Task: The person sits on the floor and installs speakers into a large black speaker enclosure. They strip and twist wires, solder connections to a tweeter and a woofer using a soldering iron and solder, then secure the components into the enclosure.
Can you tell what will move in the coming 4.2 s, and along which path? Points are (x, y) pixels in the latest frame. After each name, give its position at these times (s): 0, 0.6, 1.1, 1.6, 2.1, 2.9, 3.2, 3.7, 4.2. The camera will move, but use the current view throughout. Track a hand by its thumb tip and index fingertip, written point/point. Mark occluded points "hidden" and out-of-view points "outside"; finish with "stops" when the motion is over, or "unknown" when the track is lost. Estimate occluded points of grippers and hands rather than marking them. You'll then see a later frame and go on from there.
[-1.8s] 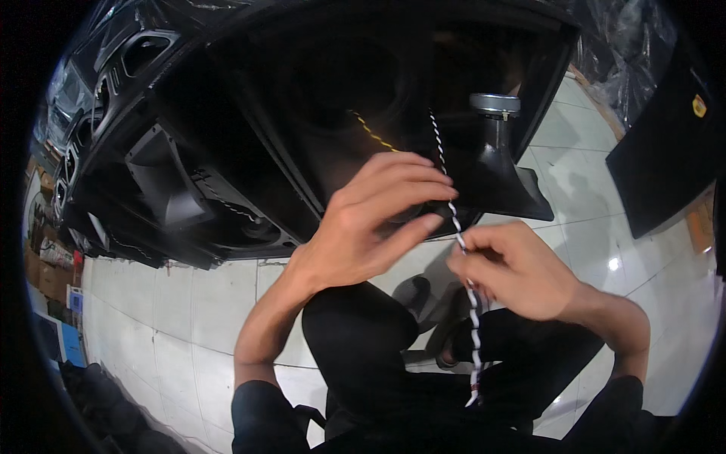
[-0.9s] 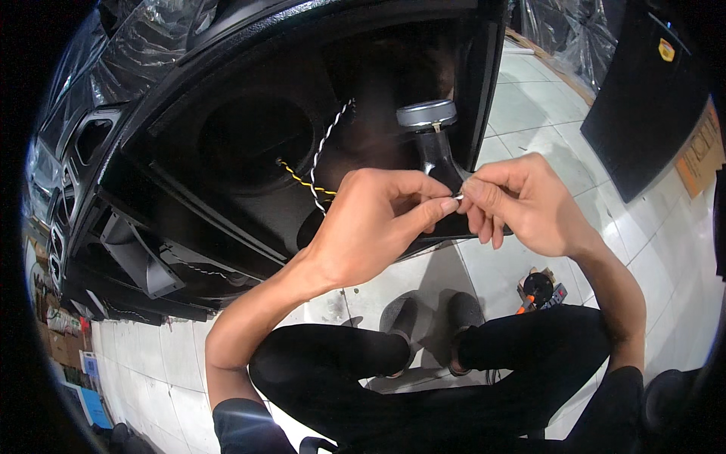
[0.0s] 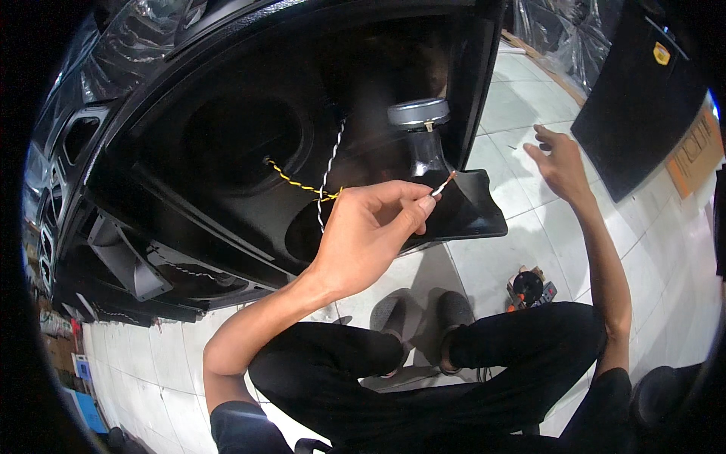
black and white twisted wire: (321, 216) (334, 203) (334, 213) (334, 190) (330, 214) (335, 194) (408, 183) (399, 179) (387, 178)
left hand: (430, 205)/(432, 203) (438, 205)/(440, 209) (443, 236)/(446, 239) (434, 205)/(440, 225) (448, 252)/(450, 256) (436, 247)/(430, 254) (400, 181)/(397, 189) (394, 171)/(391, 179) (379, 161)/(379, 168)
right hand: (530, 140)/(536, 130) (455, 194)/(443, 193) (469, 221)/(454, 218) (482, 195)/(478, 189) (488, 198)/(485, 191) (500, 181)/(500, 178) (511, 177)/(507, 175) (507, 178)/(504, 180) (503, 191)/(505, 192)

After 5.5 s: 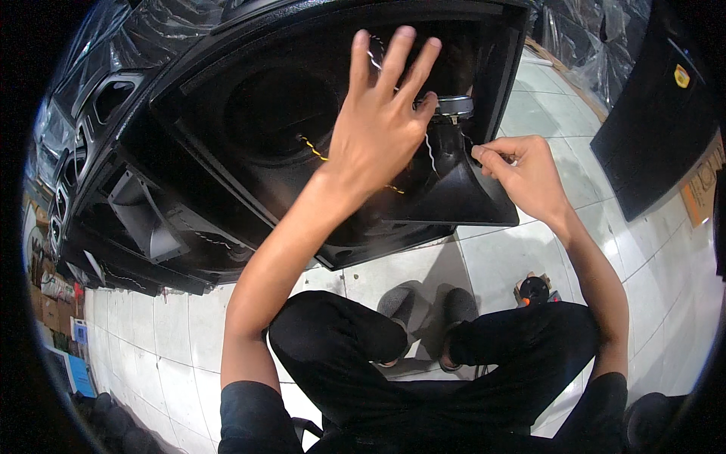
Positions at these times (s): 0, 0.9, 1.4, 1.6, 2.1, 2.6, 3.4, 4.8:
black and white twisted wire: (427, 138) (425, 93) (406, 87) (419, 93) (398, 139) (398, 141) (428, 87) (432, 87)
left hand: (419, 113)/(426, 101) (413, 155)/(403, 117) (400, 115)/(398, 98) (398, 115)/(402, 109) (408, 110)/(419, 101) (401, 119)/(411, 106) (432, 135)/(432, 128) (434, 132)/(434, 123)
right hand: (480, 153)/(477, 158) (460, 155)/(458, 159) (473, 144)/(463, 155) (468, 157)/(460, 166) (467, 174)/(460, 178) (468, 164)/(464, 174) (468, 131)/(462, 135) (465, 127)/(457, 131)

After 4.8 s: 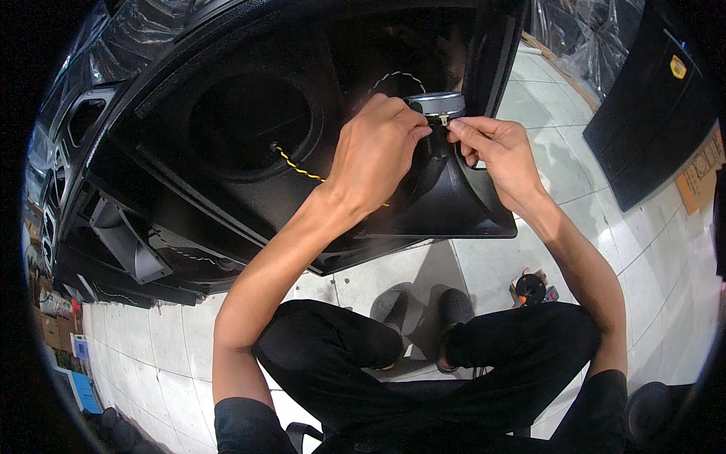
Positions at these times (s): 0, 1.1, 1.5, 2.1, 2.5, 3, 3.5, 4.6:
left hand: (420, 133)/(421, 123) (426, 129)/(419, 111) (431, 125)/(425, 103) (421, 128)/(418, 114) (435, 118)/(421, 109) stops
right hand: (455, 126)/(446, 130) (457, 130)/(459, 122) (457, 129)/(460, 121) (439, 168)/(446, 162) (462, 124)/(457, 139) (456, 123)/(449, 135) (458, 121)/(443, 132) (450, 134)/(455, 133)

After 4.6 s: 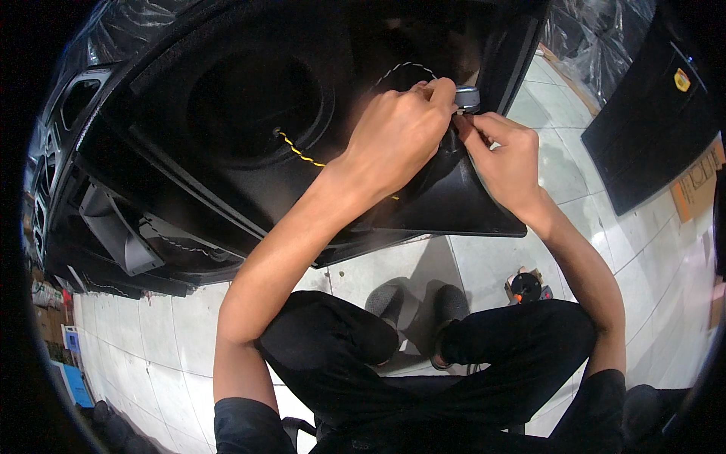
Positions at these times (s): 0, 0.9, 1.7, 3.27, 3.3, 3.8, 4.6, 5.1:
black and white twisted wire: (430, 73) (428, 72) (431, 72) (399, 118) stops
blue solder spool: hidden hidden hidden hidden hidden hidden (341, 340) (330, 316)
left hand: (449, 109)/(436, 101) (447, 112)/(439, 100) (444, 112)/(437, 99) (228, 246)/(249, 256) (235, 263)/(253, 275) (330, 313)/(318, 320) (312, 344)/(356, 292) (339, 321)/(329, 291)
right hand: (461, 129)/(465, 128) (467, 129)/(455, 135) (467, 124)/(452, 124) (575, 206)/(566, 208) (581, 222)/(573, 223) (557, 257)/(558, 257) (394, 319)/(379, 298) (416, 305)/(407, 295)

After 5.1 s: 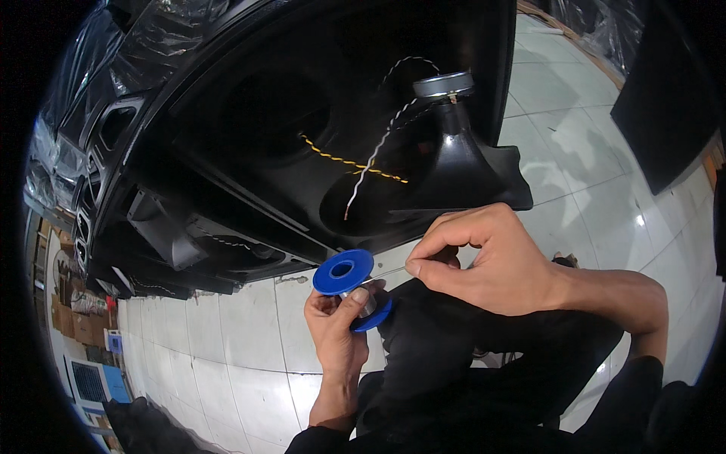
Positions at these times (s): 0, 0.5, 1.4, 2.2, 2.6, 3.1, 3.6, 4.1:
blue solder spool: (353, 291) (317, 277) (274, 187) (415, 179) (419, 169) (417, 167) stops
orange and grey soldering iron: (551, 271) (551, 271) (530, 295) (615, 190) (553, 157) (542, 152) stops
left hand: (359, 293)/(353, 269) (279, 285)/(310, 244) (243, 178)/(267, 158) (423, 195)/(405, 160) (430, 185)/(409, 156) (427, 181)/(405, 154) (427, 177)/(408, 153) (429, 175)/(410, 152)
right hand: (421, 273)/(415, 265) (589, 157)/(577, 134) (536, 304)/(536, 288) (636, 224)/(630, 204) (589, 185)/(575, 159) (577, 175)/(562, 148) stops

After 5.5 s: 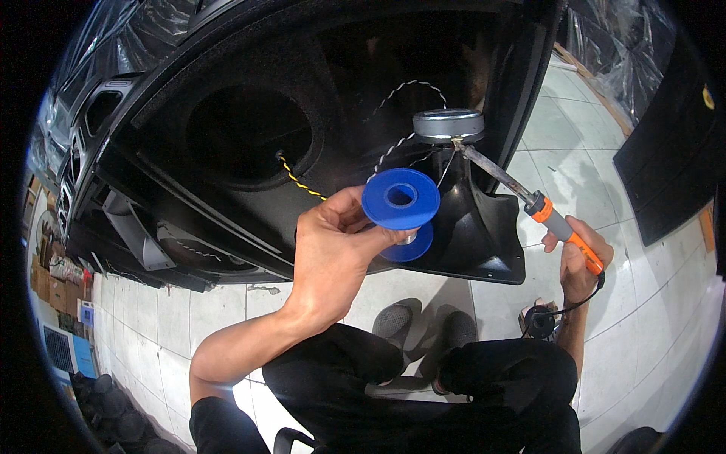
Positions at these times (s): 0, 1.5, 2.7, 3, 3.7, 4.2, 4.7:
blue solder spool: (403, 212) (387, 210) (201, 269) hidden hidden hidden hidden
orange and grey soldering iron: (539, 207) (539, 203) (602, 315) (568, 357) (530, 331) stops
left hand: (404, 229)/(396, 198) (396, 229)/(380, 192) (186, 278)/(191, 257) (229, 284)/(232, 276) (283, 327)/(289, 324) (307, 334)/(312, 333) (306, 338)/(311, 336)
right hand: (564, 249)/(565, 214) (563, 245)/(565, 207) (611, 340)/(607, 329) (576, 366)/(572, 362) (516, 340)/(527, 330) (525, 336)/(529, 327) (506, 305)/(515, 240)

